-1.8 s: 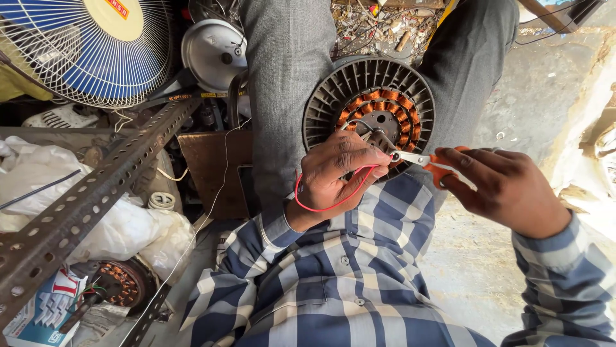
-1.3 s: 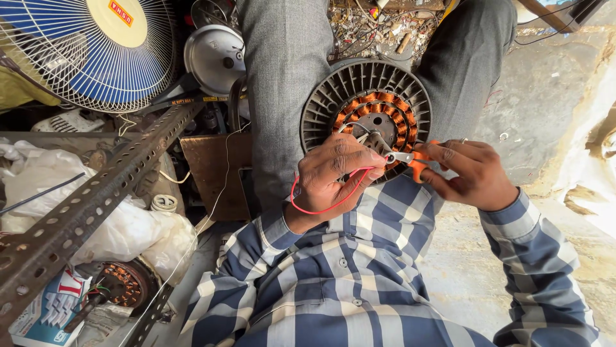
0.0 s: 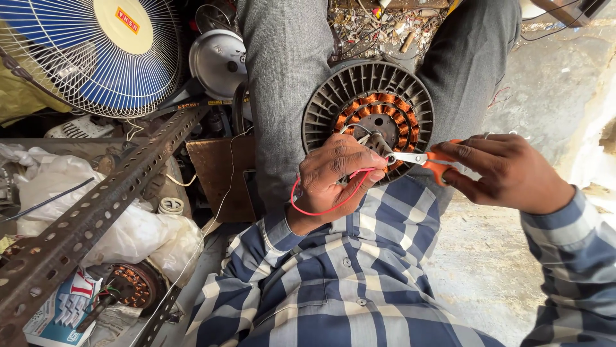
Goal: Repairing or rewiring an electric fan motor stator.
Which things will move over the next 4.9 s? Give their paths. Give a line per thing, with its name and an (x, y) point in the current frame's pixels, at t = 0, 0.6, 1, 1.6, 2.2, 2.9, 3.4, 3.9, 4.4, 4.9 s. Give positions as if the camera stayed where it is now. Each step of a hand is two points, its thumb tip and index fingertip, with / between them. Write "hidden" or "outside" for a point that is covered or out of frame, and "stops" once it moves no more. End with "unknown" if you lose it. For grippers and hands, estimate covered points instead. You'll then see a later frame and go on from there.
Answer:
orange-handled scissors: (427, 160) (434, 158) (438, 159) (418, 165) (428, 159) (438, 163) (438, 161) (436, 161) (416, 174) (432, 164)
red lead wire: (318, 213) (323, 220) (324, 219) (326, 227) (323, 167) (320, 164) (319, 162) (325, 167) stops
fan stator with copper coils in black housing: (369, 121) (373, 121) (375, 121) (380, 123) (391, 121) (379, 118) (382, 115) (380, 120) (373, 122) (373, 126)
left hand: (385, 172)/(378, 160) (387, 171)/(382, 159) (388, 173)/(384, 159) (393, 172)/(391, 152) (393, 160)/(390, 145) (387, 158)/(387, 140) (389, 157)/(387, 142) (391, 164)/(391, 148) stops
right hand: (441, 177)/(434, 151) (452, 174)/(442, 148) (464, 172)/(449, 145) (432, 183)/(428, 156) (441, 170)/(436, 148) (464, 181)/(454, 149) (473, 187)/(447, 150) (457, 180)/(442, 151) (429, 192)/(419, 168) (443, 178)/(436, 159)

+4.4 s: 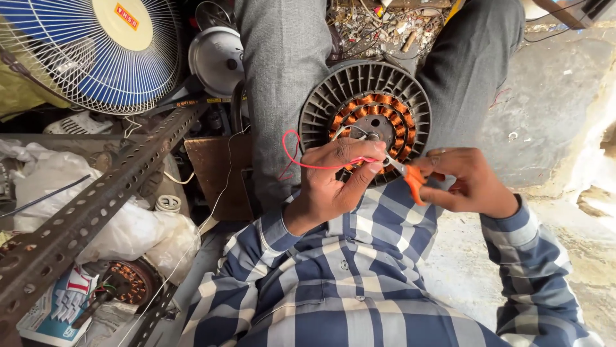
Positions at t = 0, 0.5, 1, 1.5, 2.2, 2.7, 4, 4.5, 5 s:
orange-handled scissors: (408, 174) (424, 164) (433, 167) (430, 165) (416, 168) (432, 171) (435, 165) (413, 165) (415, 169)
red lead wire: (311, 167) (314, 164) (318, 165) (317, 165) (318, 157) (326, 161) (360, 238) (346, 225) (335, 197)
fan stator with copper coils in black housing: (365, 121) (365, 125) (371, 125) (373, 125) (376, 126) (388, 130) (412, 154) (395, 166) (377, 152)
left hand: (377, 161)/(377, 146) (379, 163)/(378, 148) (382, 164)/(383, 149) (385, 165)/(385, 151) (385, 162)/(381, 144) (395, 167)/(395, 153) (410, 186)/(460, 170) (396, 190)/(394, 181) (347, 182)/(345, 154)
right hand: (420, 193)/(411, 169) (434, 180)/(427, 160) (463, 192)/(442, 158) (454, 188)/(437, 155) (441, 189)/(428, 163) (457, 196)/(456, 163) (434, 195)/(454, 169) (407, 197)/(420, 166) (385, 172)/(401, 155)

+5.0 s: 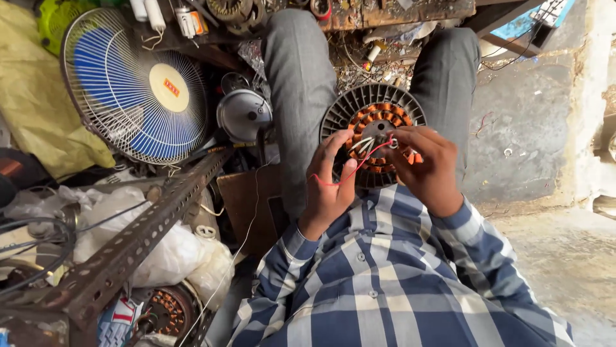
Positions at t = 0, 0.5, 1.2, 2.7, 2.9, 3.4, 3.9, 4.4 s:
red lead wire: (346, 175) (356, 186) (367, 202) (345, 157) (332, 142) (339, 156) (343, 188) (374, 179)
left hand: (353, 158)/(347, 133) (355, 149)/(357, 138) (374, 149)/(374, 146) (393, 136)/(394, 130) (361, 131)/(365, 126) (343, 160)/(344, 146) (402, 150)/(404, 137) (405, 135)/(408, 135)
right hand: (384, 151)/(392, 132) (390, 149)/(377, 132) (382, 153)/(388, 148) (390, 155)/(396, 150) (404, 154)/(411, 142) (403, 150)/(407, 146) (456, 158)/(455, 156) (404, 178)/(431, 137)

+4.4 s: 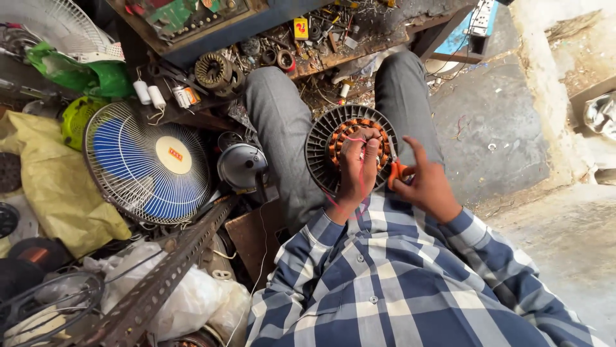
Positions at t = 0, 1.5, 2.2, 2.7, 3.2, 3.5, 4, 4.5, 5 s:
orange-handled scissors: (396, 168) (393, 153) stops
red lead wire: (362, 183) (362, 196) (363, 201) (362, 199) (362, 178) (361, 184) (357, 183) (359, 187) (356, 190)
right hand: (394, 181)/(406, 139) (400, 173)/(404, 161) (394, 178)/(390, 149) (400, 174)/(398, 162) (395, 174)/(393, 146) (390, 177)/(393, 152) (392, 171)/(388, 151) (394, 166)/(392, 148) (392, 172)/(389, 145)

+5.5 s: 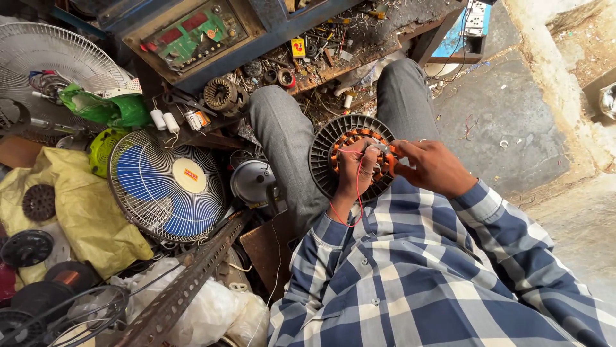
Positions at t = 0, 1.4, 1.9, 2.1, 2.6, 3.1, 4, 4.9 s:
orange-handled scissors: (389, 153) (400, 120) (403, 117) (402, 117) (402, 161) (385, 162) (437, 121) (396, 165)
red lead wire: (359, 197) (356, 194) (350, 192) (350, 192) (331, 190) (339, 194) (345, 197) (354, 200)
left hand: (375, 149)/(383, 152) (372, 141)/(380, 145) (372, 143)/(377, 147) (371, 143)/(377, 147) (363, 146)/(370, 151) (368, 148)/(374, 155) (370, 152)/(377, 156) (373, 150)/(374, 148)
right hand: (395, 171)/(391, 147) (385, 134)/(390, 120) (382, 134)/(390, 123) (381, 134)/(388, 123) (397, 173)/(402, 151) (393, 185)/(385, 155) (448, 126)/(433, 123) (398, 188)/(400, 165)

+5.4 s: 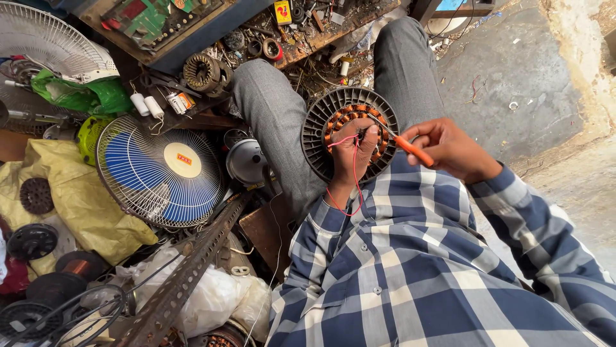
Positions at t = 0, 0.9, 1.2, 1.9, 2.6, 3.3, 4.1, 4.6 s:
orange-handled scissors: (399, 142) (424, 126) (432, 123) (416, 145) (411, 142) (409, 145) (445, 145) (414, 148)
red lead wire: (356, 183) (365, 181) (330, 194) (365, 173) (375, 186) (373, 194) (372, 192) (377, 193)
left hand: (375, 127)/(377, 126) (383, 126)/(384, 123) (356, 157)/(335, 130) (391, 127)/(393, 128) (394, 125)/(393, 123) (394, 127)/(393, 125) (392, 128)/(394, 129) (394, 127)/(391, 129)
right hand: (414, 157)/(400, 145) (417, 145)/(413, 133) (424, 140)/(431, 120) (420, 171)/(417, 141) (420, 164)/(413, 134) (413, 171)/(410, 146) (444, 163)/(442, 140) (426, 170)/(415, 145)

